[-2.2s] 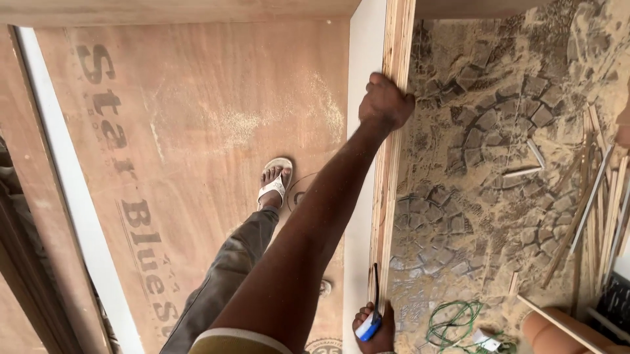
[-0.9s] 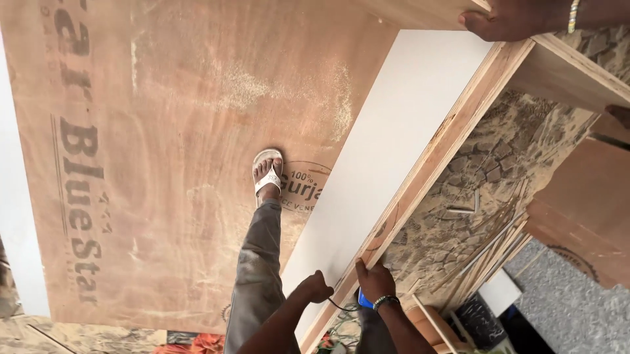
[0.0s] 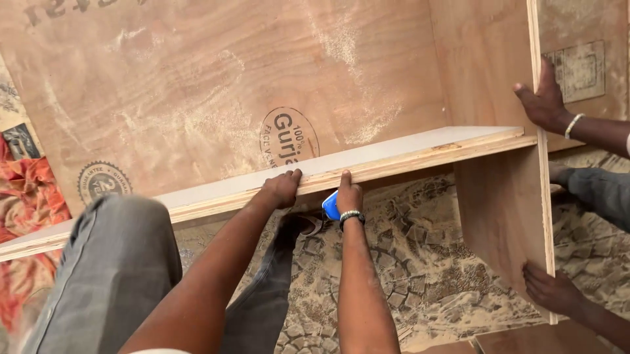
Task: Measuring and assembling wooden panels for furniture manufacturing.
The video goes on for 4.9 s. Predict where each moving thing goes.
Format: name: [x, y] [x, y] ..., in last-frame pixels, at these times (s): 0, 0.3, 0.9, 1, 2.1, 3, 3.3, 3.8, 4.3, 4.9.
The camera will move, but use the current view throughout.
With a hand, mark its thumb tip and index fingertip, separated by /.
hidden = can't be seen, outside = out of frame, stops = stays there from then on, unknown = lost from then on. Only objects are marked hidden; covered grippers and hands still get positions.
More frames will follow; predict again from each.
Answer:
white-faced plywood panel: [281, 185] [254, 185] [179, 188] [181, 187] [186, 212] [198, 193] [211, 202] [211, 203] [219, 198] [221, 202]
blue tape measure: [332, 206] [319, 212] [315, 208] [310, 206] outside [361, 311] [331, 278] [342, 219] [347, 226] [354, 234]
left hand: [289, 196]/[294, 178] [272, 193]/[277, 176] [106, 231]/[78, 207] [111, 224]/[87, 199] [190, 223]/[183, 202] [235, 198]/[229, 177] [244, 214]/[235, 193] [135, 222]/[148, 240] [157, 233]/[158, 241] [158, 234]/[159, 242]
right hand: [345, 170]/[340, 196] [332, 170]/[332, 200] [322, 165]/[327, 188] [315, 165]/[321, 185] unknown

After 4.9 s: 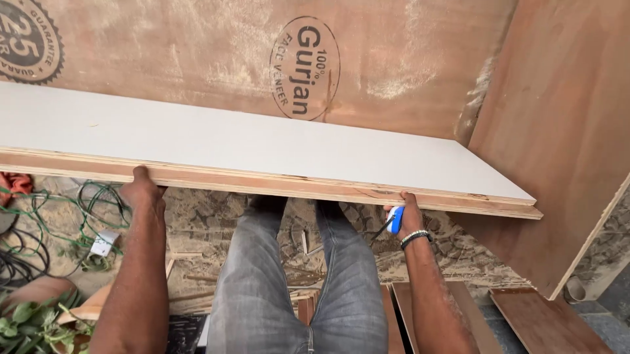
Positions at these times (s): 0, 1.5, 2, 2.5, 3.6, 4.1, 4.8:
white-faced plywood panel: [246, 152] [328, 182] [416, 164] [436, 159] [394, 163] [382, 165] [373, 161]
blue tape measure: [396, 219] [401, 217] [563, 236] [546, 213] [513, 202] [509, 197] [516, 203]
left hand: [143, 174]/[136, 182] [233, 188]/[192, 187] [465, 184]/[465, 157] [497, 177]/[502, 160] [266, 172]/[254, 182] [255, 183]/[251, 189] [266, 174]/[257, 181]
right hand: [406, 194]/[397, 198] [418, 188]/[404, 192] [572, 204]/[560, 200] [565, 183]/[548, 188] [532, 174]/[514, 180] [537, 173]/[525, 182] [540, 176]/[525, 188]

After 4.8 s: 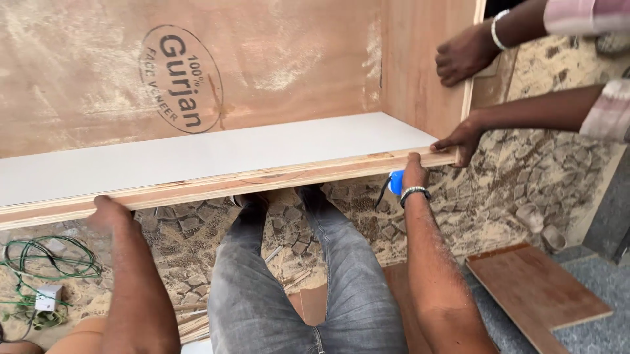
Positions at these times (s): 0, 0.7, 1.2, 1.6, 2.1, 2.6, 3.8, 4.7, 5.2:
white-faced plywood panel: [226, 165] [107, 227] [37, 246] [54, 233] [71, 228] [154, 188] [94, 212] [75, 261] [75, 261]
blue tape measure: [397, 183] [303, 215] [134, 260] [152, 254] [145, 269] [175, 295] outside outside outside
left hand: [106, 199]/[105, 206] [98, 234]/[103, 246] [40, 246]/[35, 256] [52, 239]/[44, 250] [68, 243]/[64, 247] [36, 241]/[28, 247] [45, 255]/[15, 242] outside [384, 273]/[381, 270]
right hand: [411, 153]/[407, 166] [283, 181]/[286, 186] [116, 267]/[106, 231] [133, 251]/[136, 232] [129, 267]/[132, 244] [156, 281]/[168, 277] outside unknown

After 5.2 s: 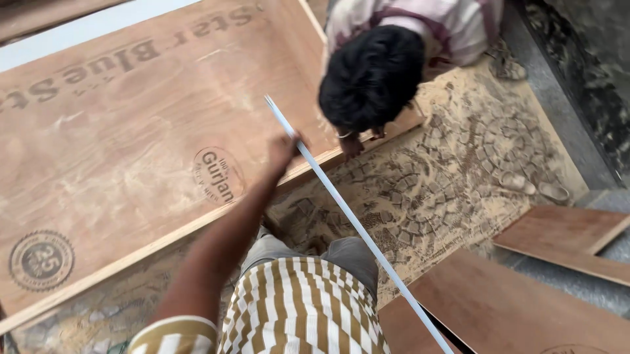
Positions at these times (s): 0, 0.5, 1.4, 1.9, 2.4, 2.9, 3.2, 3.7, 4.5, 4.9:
white-faced plywood panel: [172, 241] [172, 241] [243, 182] [258, 191] [255, 196] [265, 190] [270, 191] [276, 183] [274, 187] [268, 192]
blue tape measure: [384, 261] [426, 265] [378, 121] [369, 108] [371, 109] [376, 108] [379, 107] [370, 104] [371, 111] [372, 115]
left hand: [295, 130]/[300, 139] [353, 155]/[355, 169] [356, 145]/[342, 129] [353, 142]/[350, 139] [354, 145]/[352, 142] [360, 143]/[354, 141] [359, 145]/[355, 142] [385, 133]/[364, 134] stops

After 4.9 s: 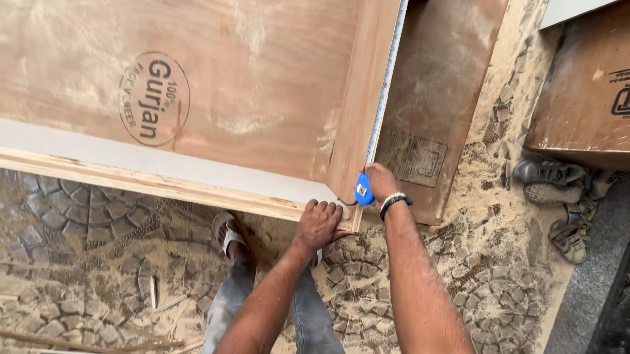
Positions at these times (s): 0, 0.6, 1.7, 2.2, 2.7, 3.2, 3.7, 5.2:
white-faced plywood panel: [177, 179] [177, 176] [215, 173] [212, 171] [209, 172] [206, 168] [206, 170] [172, 169]
blue tape measure: [363, 189] [362, 197] [344, 256] stops
left hand: [354, 233]/[338, 205] [352, 230]/[334, 205] [348, 223]/[337, 194] stops
right hand: [369, 164]/[361, 166] [367, 172]/[360, 177] [346, 230]/[337, 239] stops

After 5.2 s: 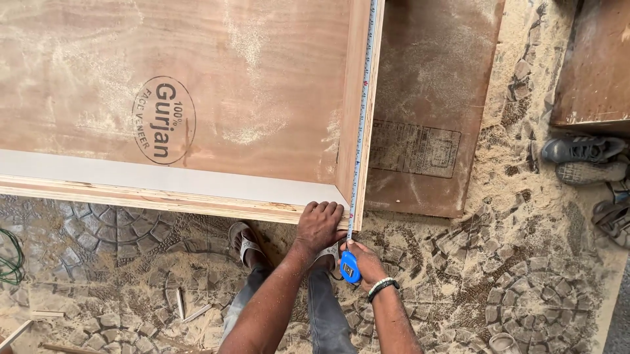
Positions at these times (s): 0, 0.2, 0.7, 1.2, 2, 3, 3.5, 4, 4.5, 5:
white-faced plywood panel: [172, 190] [174, 190] [196, 194] [193, 197] [163, 187] [103, 207] [116, 195] [131, 180] [192, 184] [179, 190]
blue tape measure: [349, 267] [349, 267] [350, 270] [347, 271] [368, 252] [383, 308] hidden hidden hidden hidden
left hand: [350, 234]/[336, 205] [349, 233]/[336, 205] [351, 237]/[338, 210] [349, 233]/[337, 210] [356, 233]/[338, 211] [344, 240]/[325, 214] [347, 240]/[327, 218] [343, 241]/[327, 218] [353, 239]/[344, 211] [348, 236]/[336, 211]
right hand: [352, 241]/[343, 250] [351, 240]/[343, 249] [352, 244]/[343, 253] [351, 240]/[342, 251] [374, 225]/[362, 228] [378, 287]/[375, 293] unknown

